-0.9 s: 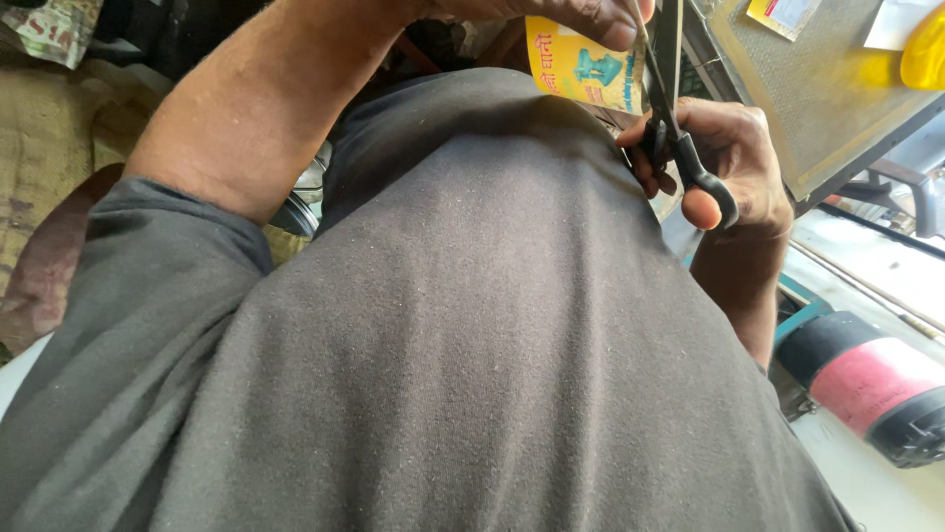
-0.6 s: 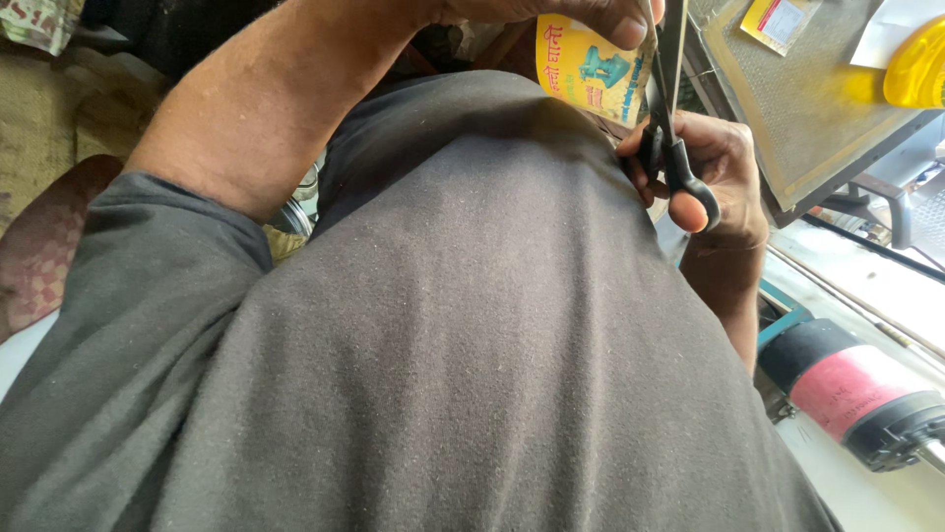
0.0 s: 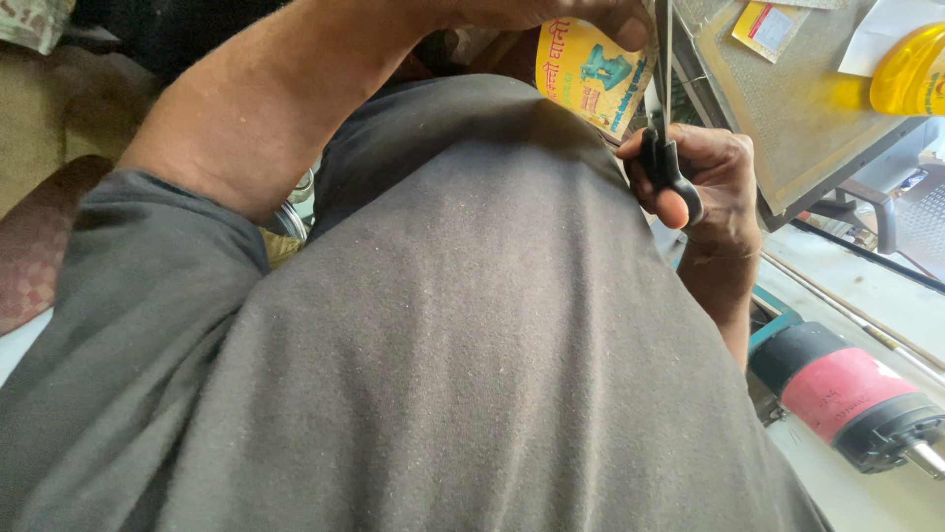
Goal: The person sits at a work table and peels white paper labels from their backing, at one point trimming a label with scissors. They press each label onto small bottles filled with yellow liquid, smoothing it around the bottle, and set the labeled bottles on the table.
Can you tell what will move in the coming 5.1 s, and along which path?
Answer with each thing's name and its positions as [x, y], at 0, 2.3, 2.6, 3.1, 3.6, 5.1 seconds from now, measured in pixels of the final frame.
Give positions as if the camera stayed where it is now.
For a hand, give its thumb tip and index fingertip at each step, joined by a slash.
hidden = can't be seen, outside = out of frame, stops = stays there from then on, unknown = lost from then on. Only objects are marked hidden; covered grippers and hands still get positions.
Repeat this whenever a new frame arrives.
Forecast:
black-handled scissors: [659, 130] [743, 10] hidden hidden hidden hidden
yellow printed label with white reverse: [594, 74] hidden outside [674, 61] [632, 72] outside
right hand: [671, 215]/[629, 154] [742, 21]/outside [682, 51]/outside [725, 84]/[709, 78] [711, 102]/[683, 122] [610, 78]/[664, 6]

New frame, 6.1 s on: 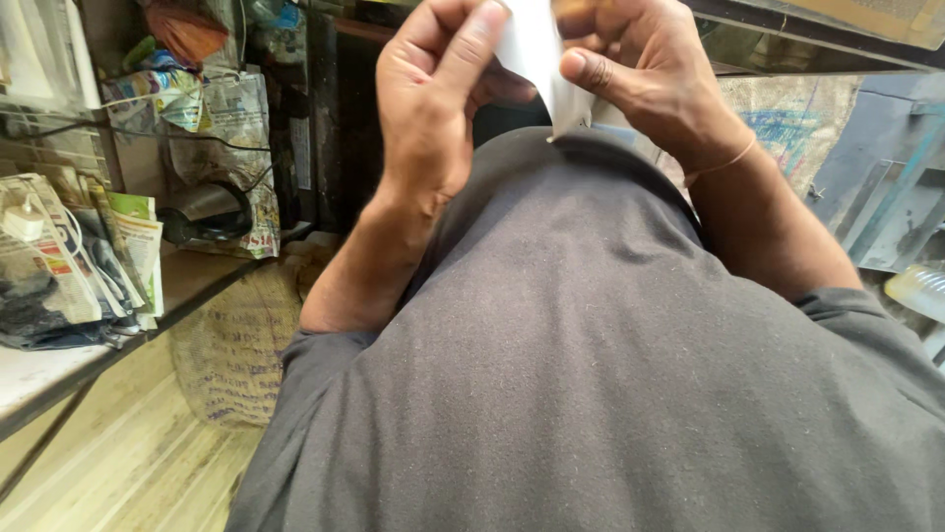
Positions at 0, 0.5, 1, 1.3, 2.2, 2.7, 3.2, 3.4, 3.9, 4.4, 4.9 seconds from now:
yellow printed label with white reverse: [534, 52] [572, 79] [561, 50] [530, 42] [533, 52] [513, 51] [541, 61] [547, 65] [550, 64] [559, 70] [563, 65]
left hand: [485, 18]/[502, 15] [566, 114]/[569, 115] [565, 76]/[563, 52] [551, 73]/[549, 43] [565, 89]/[558, 61] [567, 93]/[570, 71] [574, 98]/[575, 70] [570, 97]/[573, 71] [577, 90]/[574, 69] [585, 92]/[579, 80] [582, 89]/[573, 78]
right hand: [561, 56]/[557, 38] [611, 27]/[596, 35] [578, 43]/[560, 52] [589, 78]/[577, 47] [570, 91]/[576, 56] [596, 71]/[577, 59] [603, 72]/[586, 60] [619, 71]/[600, 64] [612, 85]/[604, 75] [607, 81]/[605, 78] [617, 84]/[618, 79]

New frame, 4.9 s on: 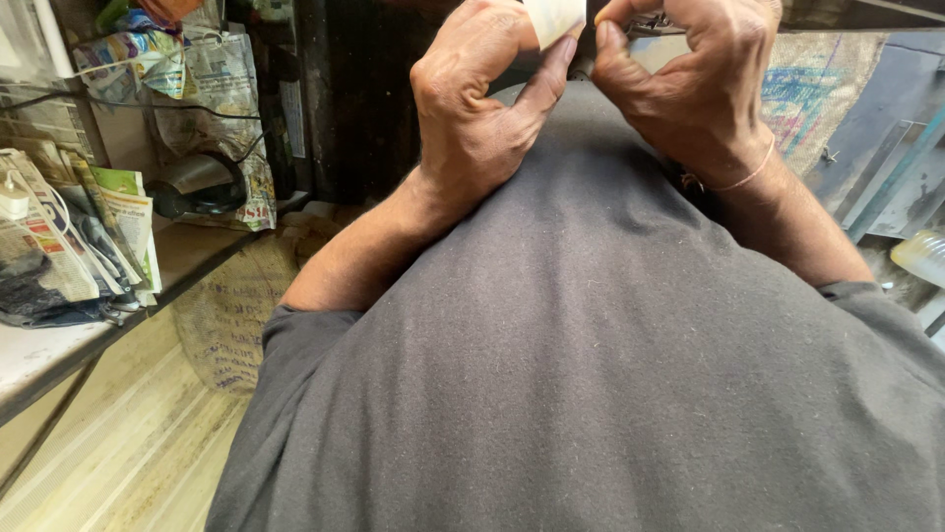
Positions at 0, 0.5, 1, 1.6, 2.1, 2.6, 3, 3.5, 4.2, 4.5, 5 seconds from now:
yellow printed label with white reverse: [555, 18] [560, 19] [569, 22] [547, 15] [563, 12] [567, 22] [565, 23] [555, 25] [531, 3] outside outside
white backing paper: hidden hidden hidden hidden hidden hidden hidden hidden [593, 3] outside outside
left hand: [576, 45]/[565, 33] [577, 48]/[568, 32] [585, 47]/[563, 31] [554, 13]/[546, 15] [566, 16]/[559, 21] [537, 1]/[561, 9] outside/[523, 16] outside/[524, 10] outside [550, 17]/outside outside
right hand: [616, 38]/[617, 33] [608, 41]/[604, 34] [610, 49]/[612, 47] [602, 24]/[590, 23] [592, 16]/[610, 12] [612, 20]/[593, 43] [634, 6]/[632, 35] unknown

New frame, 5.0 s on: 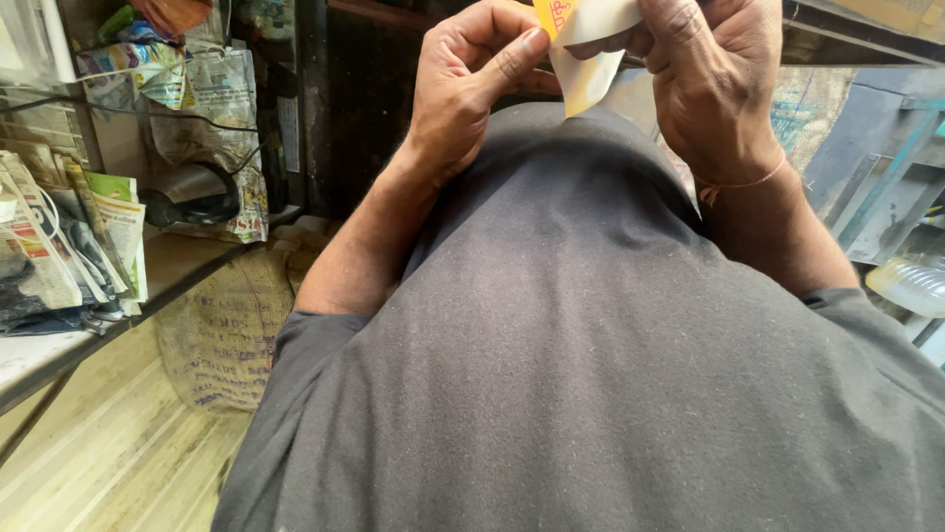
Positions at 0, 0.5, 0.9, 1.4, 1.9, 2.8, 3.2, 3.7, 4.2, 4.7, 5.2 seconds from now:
yellow printed label with white reverse: [570, 41] [564, 45] [557, 50] [573, 57] [574, 40] [515, 10] [519, 18] [533, 26] [496, 79] [475, 89] [418, 85]
white backing paper: [602, 21] [585, 43] [583, 43] [584, 64] [590, 48] hidden hidden [556, 25] [635, 24] [674, 34] outside
left hand: [530, 39]/[544, 40] [517, 12]/[541, 19] [508, 9]/[535, 3] [525, 56]/[563, 25] [528, 62]/[526, 75] [521, 25]/[532, 35] [529, 36]/[535, 29] [549, 47]/[541, 55] [440, 114]/[455, 99] [364, 130]/[409, 126] [369, 155]/[376, 112]
right hand: outside/[629, 24] outside/[657, 0] [600, 18]/[575, 32] outside/[610, 23] outside/[616, 10] [559, 48]/[553, 31] [564, 37]/[556, 31] [592, 26]/[576, 34] outside outside outside

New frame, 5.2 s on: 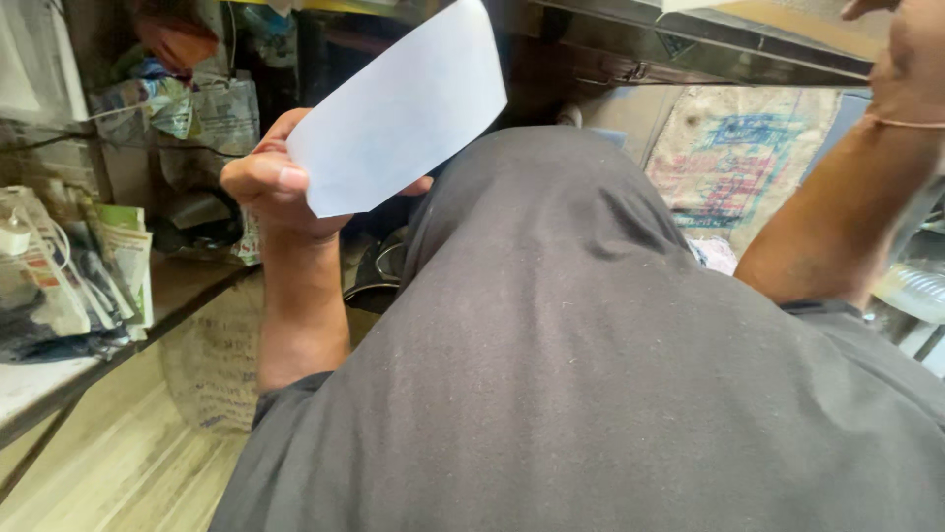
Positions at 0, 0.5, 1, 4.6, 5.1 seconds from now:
yellow printed label with white reverse: [402, 115] [356, 56] [416, 64] hidden outside
white backing paper: [675, 1] outside stops
left hand: [356, 183]/[362, 142] [408, 120]/[415, 119] [494, 100]/[482, 94] unknown

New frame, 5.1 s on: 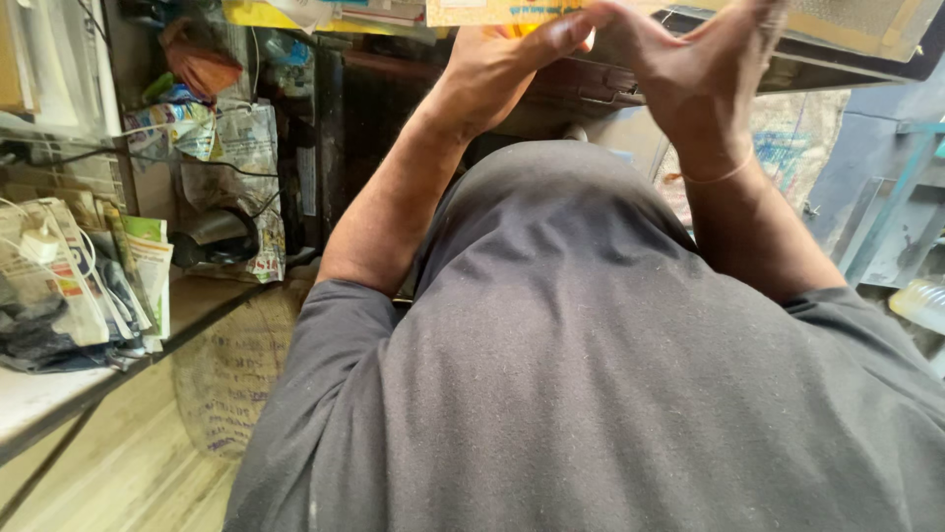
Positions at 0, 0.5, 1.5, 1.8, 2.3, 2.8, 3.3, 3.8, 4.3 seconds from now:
yellow printed label with white reverse: [502, 10] outside [641, 142] [702, 192] [698, 124] [691, 82] [688, 69] [674, 68] [674, 74]
small white-capped bottle of yellow liquid: [520, 25] outside [775, 71] [822, 107] [777, 40] [751, 61] [737, 75] [712, 76] [723, 79]
left hand: [577, 27]/[586, 22] outside [658, 148]/outside [678, 148]/outside [680, 101]/[696, 26] [698, 133]/[692, 83] [694, 126]/[618, 23] [691, 128]/[616, 7] [675, 125]/[641, 23]

